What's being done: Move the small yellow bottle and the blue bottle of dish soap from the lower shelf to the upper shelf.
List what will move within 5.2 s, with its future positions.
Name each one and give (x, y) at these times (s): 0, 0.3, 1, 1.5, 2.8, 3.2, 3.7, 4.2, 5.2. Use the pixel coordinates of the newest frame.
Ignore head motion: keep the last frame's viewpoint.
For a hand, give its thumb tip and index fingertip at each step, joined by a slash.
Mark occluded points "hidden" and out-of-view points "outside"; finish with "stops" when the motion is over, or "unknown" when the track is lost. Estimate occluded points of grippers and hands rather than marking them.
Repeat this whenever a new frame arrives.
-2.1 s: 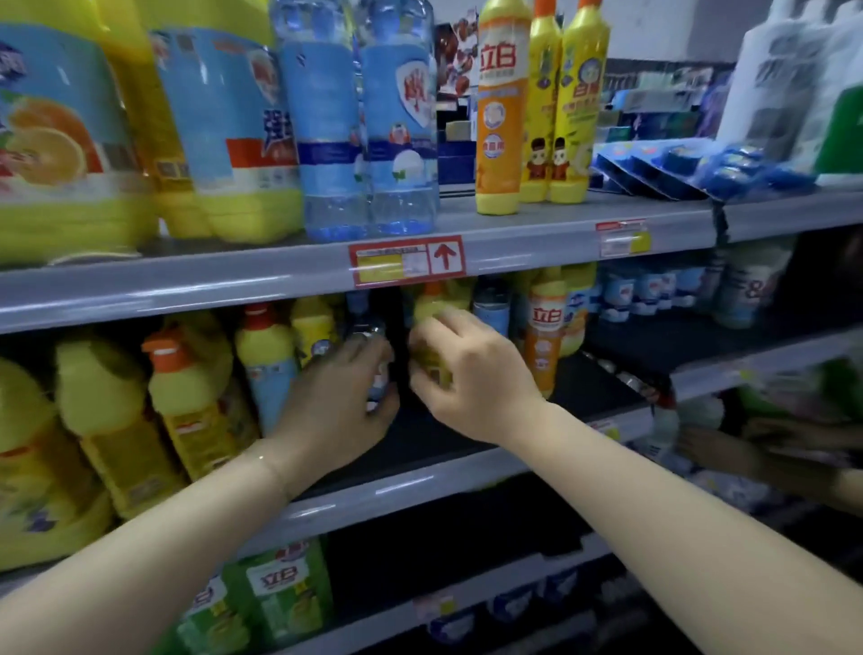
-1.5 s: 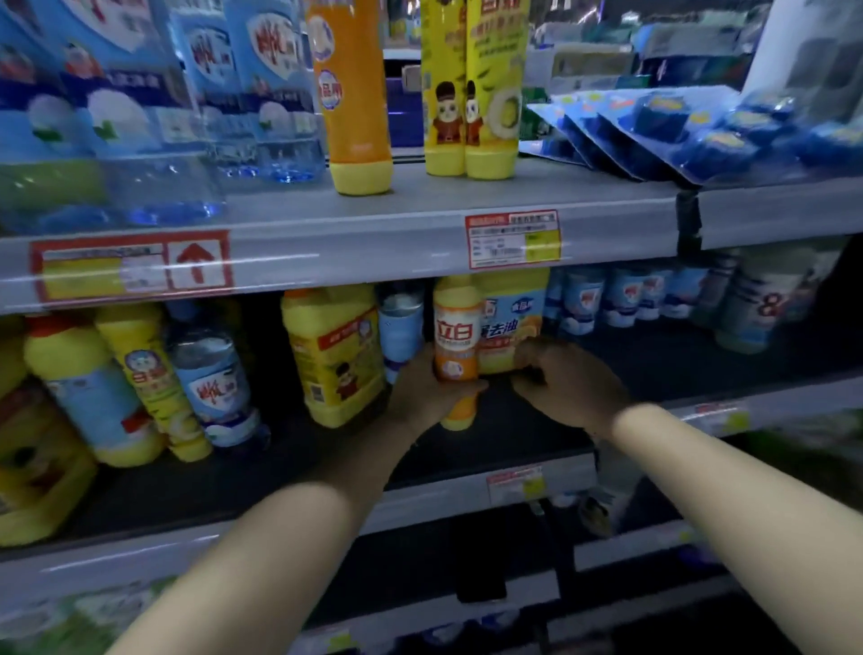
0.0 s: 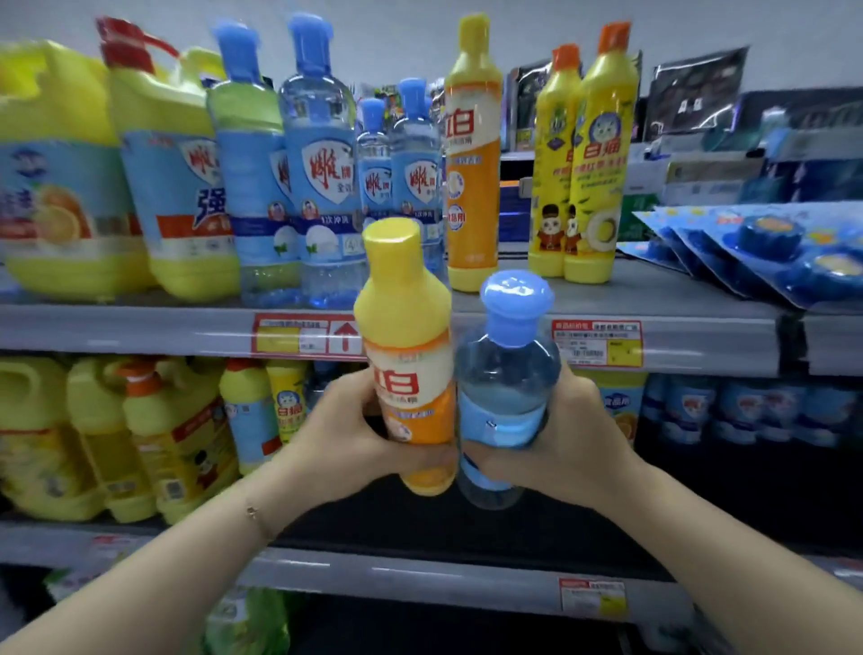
slim orange-label dish soap bottle: (409, 358) (452, 162) (403, 141) (407, 134) (234, 138) (248, 141) (193, 137) outside outside
clear blue dish soap bottle: (504, 392) (585, 271) (610, 180) (547, 178) (391, 180) (393, 182) (393, 182) (393, 182) hidden
slim orange-label dish soap bottle: (472, 155) (472, 155) (472, 155) (472, 155) (472, 155) (474, 169) (453, 31) outside outside
left hand: (454, 449)/(448, 388) (502, 301)/(484, 226) (455, 193)/(383, 141) (439, 195)/(367, 105) (321, 205)/(202, 74) (329, 205)/(213, 78) (288, 202)/(166, 83) outside outside
right hand: (460, 448)/(486, 355) (525, 326)/(574, 236) (551, 207)/(614, 132) (496, 206)/(559, 137) (384, 190)/(419, 192) (440, 204)/(486, 185) (412, 112)/(431, 91) outside outside

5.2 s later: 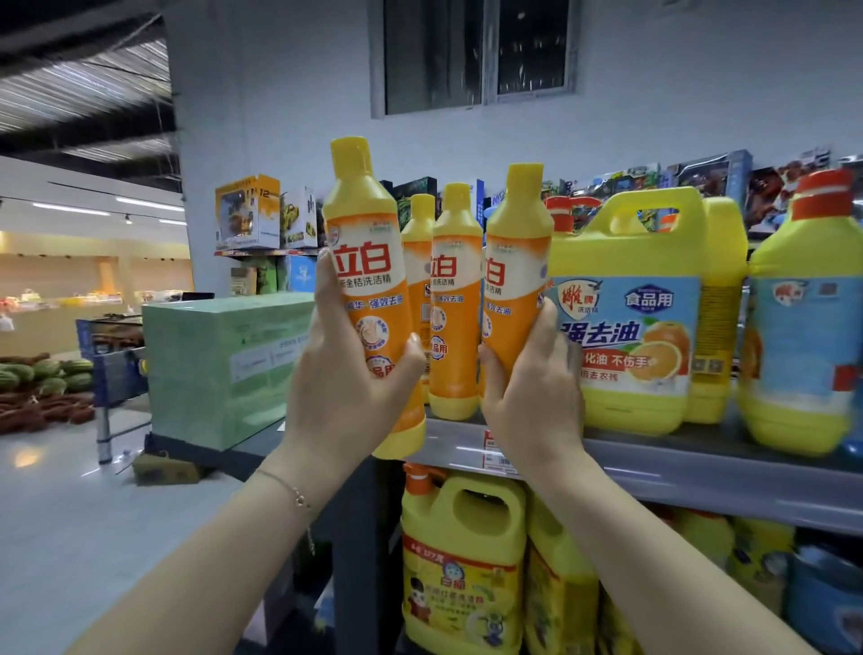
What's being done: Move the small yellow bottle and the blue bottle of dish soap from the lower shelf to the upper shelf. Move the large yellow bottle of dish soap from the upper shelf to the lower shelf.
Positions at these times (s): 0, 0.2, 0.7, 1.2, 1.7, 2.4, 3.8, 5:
slim orange-label dish soap bottle: (371, 297) (380, 283) (388, 276) (407, 293) (409, 299) (418, 359) stops
slim orange-label dish soap bottle: (516, 284) (512, 286) (509, 288) (510, 288) (510, 298) (513, 362) stops
left hand: (418, 335)/(338, 247) (426, 321)/(352, 238) (424, 301)/(350, 238) (422, 307)/(378, 256) (422, 321)/(392, 287) (445, 561)/(446, 545) outside/(558, 598) (626, 650)/(657, 574)
right hand: (484, 344)/(549, 298) (481, 342)/(552, 296) (487, 346)/(543, 309) (486, 344)/(541, 306) (490, 345)/(519, 323) (475, 523)/(479, 468) (611, 606)/(669, 548) (715, 516)/(749, 512)

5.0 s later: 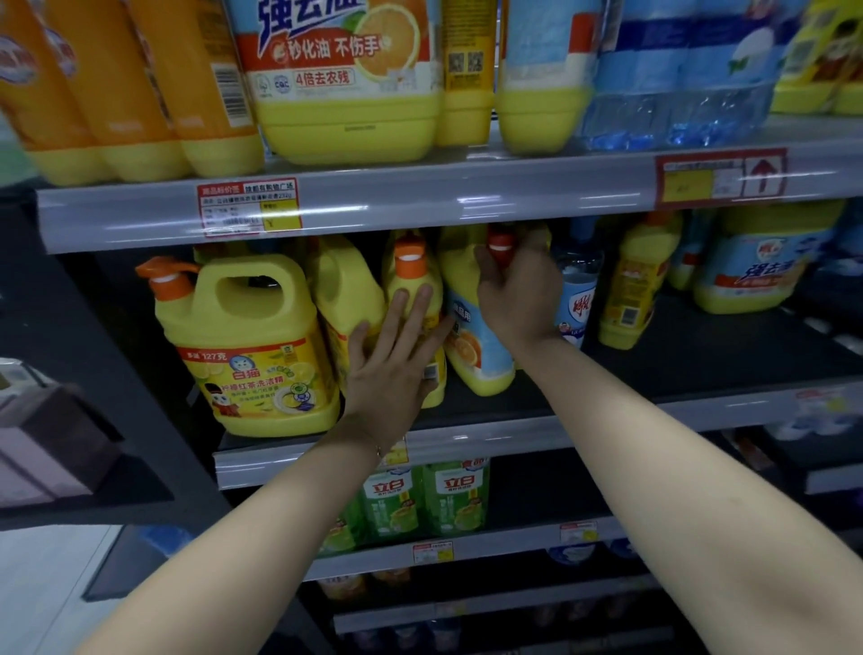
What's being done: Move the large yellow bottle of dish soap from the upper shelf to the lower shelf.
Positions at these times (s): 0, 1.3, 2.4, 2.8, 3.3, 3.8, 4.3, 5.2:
large yellow jug with blue label and red cap: (479, 317) (633, 324) (746, 264) (754, 270) (747, 281) stops
large yellow jug with orange pump: hidden (673, 247) (673, 247) (678, 264) (656, 275) (698, 293) (558, 344) (511, 333)
clear blue dish soap bottle: (577, 286) (577, 286) (577, 286) (577, 286) (577, 286) (577, 286) (577, 286) (596, 266)
left hand: (423, 377)/(441, 310) (700, 383)/(608, 288) (802, 298)/(745, 241) (682, 324)/(650, 304) (660, 315)/(611, 295) (687, 359)/(638, 304) (586, 380)/(503, 343) (539, 359)/(462, 325)
right hand: (483, 244)/(512, 235) (782, 267)/(811, 219) (781, 345)/(799, 301) (745, 337)/(757, 300) (683, 329)/(701, 279) (688, 353)/(663, 333) (600, 354)/(581, 313) (594, 279)/(625, 234)

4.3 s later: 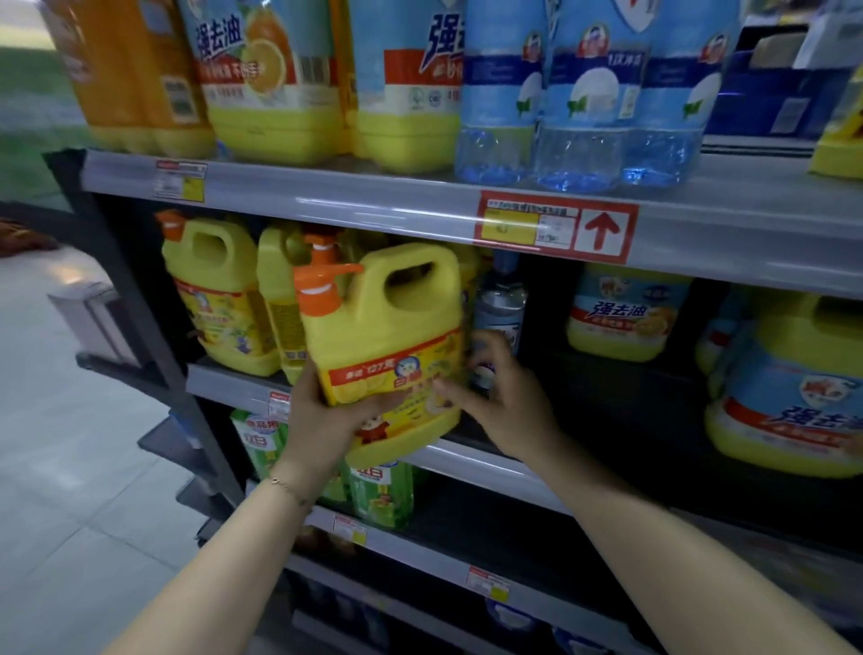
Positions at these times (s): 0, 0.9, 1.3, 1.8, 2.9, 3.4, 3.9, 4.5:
large yellow jug with orange pump: (384, 354) (376, 336) (374, 335) (428, 328) (463, 297) (458, 291) stops
large yellow jug with orange pump: (324, 253) (324, 253) (324, 253) (324, 253) (342, 294) (344, 294) (352, 301) (434, 305)
clear blue dish soap bottle: (498, 317) (570, 310) (564, 321) stops
slim yellow bottle with orange cap and cat label: (457, 314) (457, 314) (460, 308) (556, 325) (561, 342) stops
left hand: (403, 397)/(360, 341) (394, 368)/(352, 319) (395, 374)/(353, 320) (436, 354)/(409, 304) (368, 353)/(335, 312) (360, 348)/(310, 302) (364, 371)/(318, 318) (406, 348)/(379, 326)
right hand: (436, 380)/(462, 341) (513, 317)/(560, 278) (431, 331)/(467, 286) (525, 357)/(593, 319) (448, 360)/(487, 297) (458, 349)/(503, 297) (384, 254)/(384, 271) (431, 342)/(477, 319)

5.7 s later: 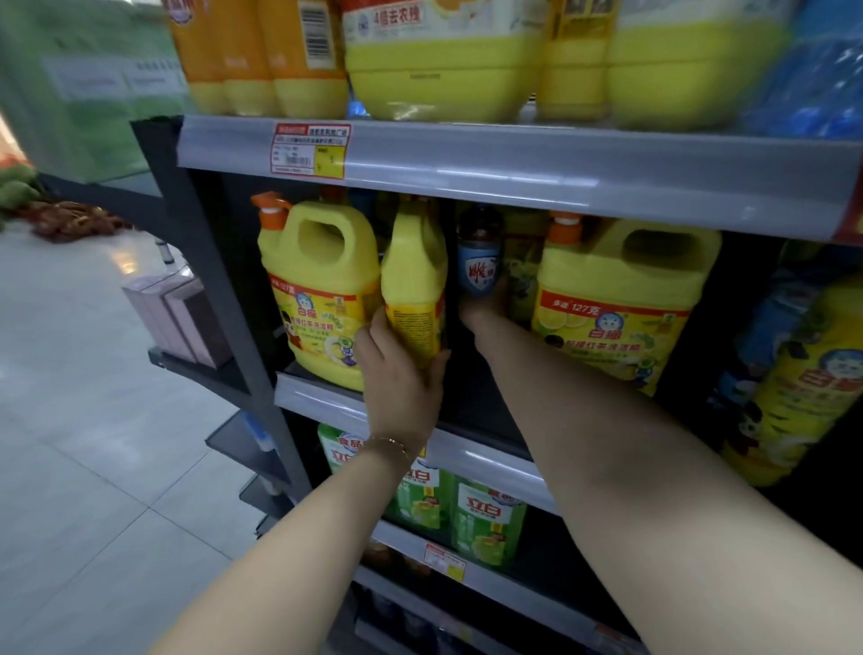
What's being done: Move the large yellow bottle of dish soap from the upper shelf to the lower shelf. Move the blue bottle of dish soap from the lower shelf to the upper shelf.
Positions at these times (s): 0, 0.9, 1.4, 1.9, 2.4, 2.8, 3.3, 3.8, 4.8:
large yellow jug with orange pump: (414, 286) (434, 300) (455, 269) (461, 267) (497, 281) stops
clear blue dish soap bottle: (479, 259) (493, 318) (498, 313) (506, 314) (567, 337) (815, 329) hidden outside outside
left hand: (443, 350)/(384, 311) (435, 346)/(405, 300) (441, 324)/(418, 302) (468, 330)/(474, 320) (557, 450)/(554, 371) (853, 492)/(841, 358) unknown
right hand: (454, 285)/(487, 272) (460, 364)/(492, 333) (467, 364)/(502, 339) (473, 366)/(511, 340) (530, 405)/(564, 350) (811, 467)/(827, 344) unknown

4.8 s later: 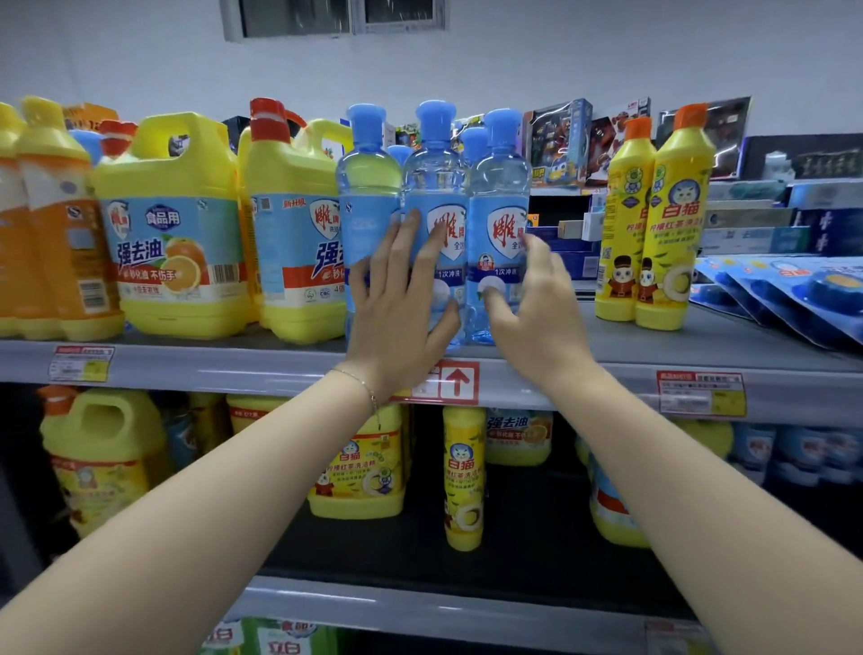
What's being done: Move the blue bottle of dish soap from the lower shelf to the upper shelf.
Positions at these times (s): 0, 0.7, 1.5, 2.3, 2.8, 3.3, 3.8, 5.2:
clear blue dish soap bottle: hidden hidden (471, 452) (560, 231) (506, 214) (500, 214) (502, 213) (505, 220)
slim yellow bottle with orange cap and cat label: (464, 475) (465, 444) (424, 468) (388, 358) (417, 286) (427, 304) (399, 308) (651, 189)
left hand: (457, 297)/(438, 230) (493, 488)/(439, 429) (445, 506)/(426, 443) (444, 414)/(403, 334) (472, 335)/(423, 264) (480, 344)/(432, 278) (461, 348)/(412, 279) (687, 281)/(604, 173)
right hand: (489, 282)/(523, 233) (488, 482)/(481, 471) (449, 486)/(466, 437) (497, 272)/(571, 202) (468, 216)/(551, 158) (465, 216)/(554, 152) (466, 215)/(546, 159) (619, 191)/(639, 175)

